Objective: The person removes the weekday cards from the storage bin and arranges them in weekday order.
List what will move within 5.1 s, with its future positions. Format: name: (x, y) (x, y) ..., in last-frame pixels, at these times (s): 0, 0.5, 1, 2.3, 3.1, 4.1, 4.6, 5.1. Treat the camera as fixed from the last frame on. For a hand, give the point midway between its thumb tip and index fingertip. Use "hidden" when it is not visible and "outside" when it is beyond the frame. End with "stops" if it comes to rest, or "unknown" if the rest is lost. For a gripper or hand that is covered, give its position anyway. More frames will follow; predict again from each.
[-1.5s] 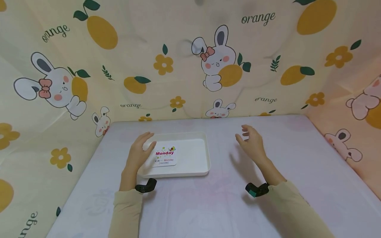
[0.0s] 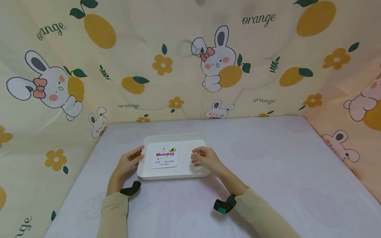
Monday card: (165, 157) (165, 157) (165, 157) (172, 155) (175, 153) (184, 146) (191, 140) (198, 139)
right hand: (196, 154) (191, 156) (188, 157) (186, 158) (187, 153) (196, 145) (204, 140) (212, 139)

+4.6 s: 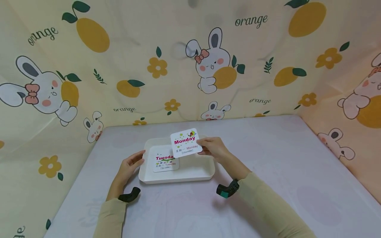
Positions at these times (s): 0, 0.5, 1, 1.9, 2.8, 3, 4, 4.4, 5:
Monday card: (186, 143) (193, 141) (203, 138) (215, 131) (221, 132) (220, 133) (215, 134) stops
left hand: (148, 155) (148, 155) (148, 155) (148, 155) (145, 155) (144, 156) (142, 157) stops
right hand: (200, 142) (208, 140) (218, 140) (228, 135) (236, 135) (234, 136) (230, 137) stops

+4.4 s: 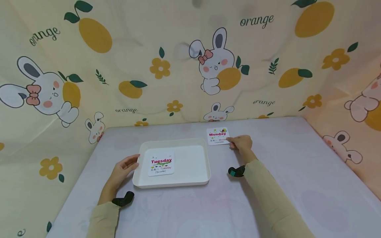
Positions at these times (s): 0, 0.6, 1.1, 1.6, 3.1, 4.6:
Tuesday card: (161, 164) (161, 164) (161, 164) (161, 164) (161, 164) (154, 164)
right hand: (233, 140) (234, 139) (225, 141) (213, 150) (185, 163) (173, 162)

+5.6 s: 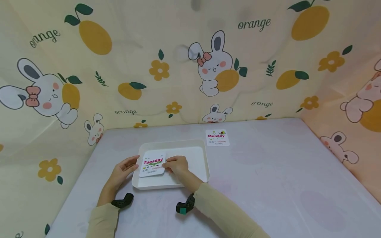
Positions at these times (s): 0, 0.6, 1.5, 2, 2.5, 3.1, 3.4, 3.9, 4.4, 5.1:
Tuesday card: (153, 163) (155, 164) (155, 164) (159, 161) (162, 159) (167, 154) (171, 154) (181, 149) (192, 143) (205, 138)
right hand: (168, 164) (169, 163) (170, 164) (174, 164) (179, 160) (184, 157) (187, 155) (197, 150) (208, 143) (221, 139)

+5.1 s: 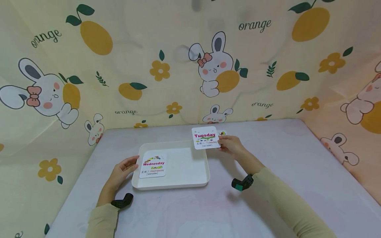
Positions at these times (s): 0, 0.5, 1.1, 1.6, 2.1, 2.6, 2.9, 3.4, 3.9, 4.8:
Tuesday card: (205, 138) (216, 136) (227, 136) (235, 137) (239, 137) (242, 137) stops
right hand: (221, 140) (231, 138) (243, 138) (251, 138) (255, 139) stops

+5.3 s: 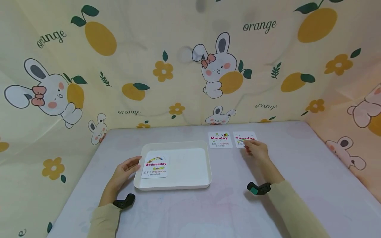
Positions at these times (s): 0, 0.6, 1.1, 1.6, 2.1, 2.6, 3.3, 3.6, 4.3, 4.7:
right hand: (248, 141) (229, 148) (216, 155) (202, 158) (193, 161) (185, 164) (176, 166) (173, 166) stops

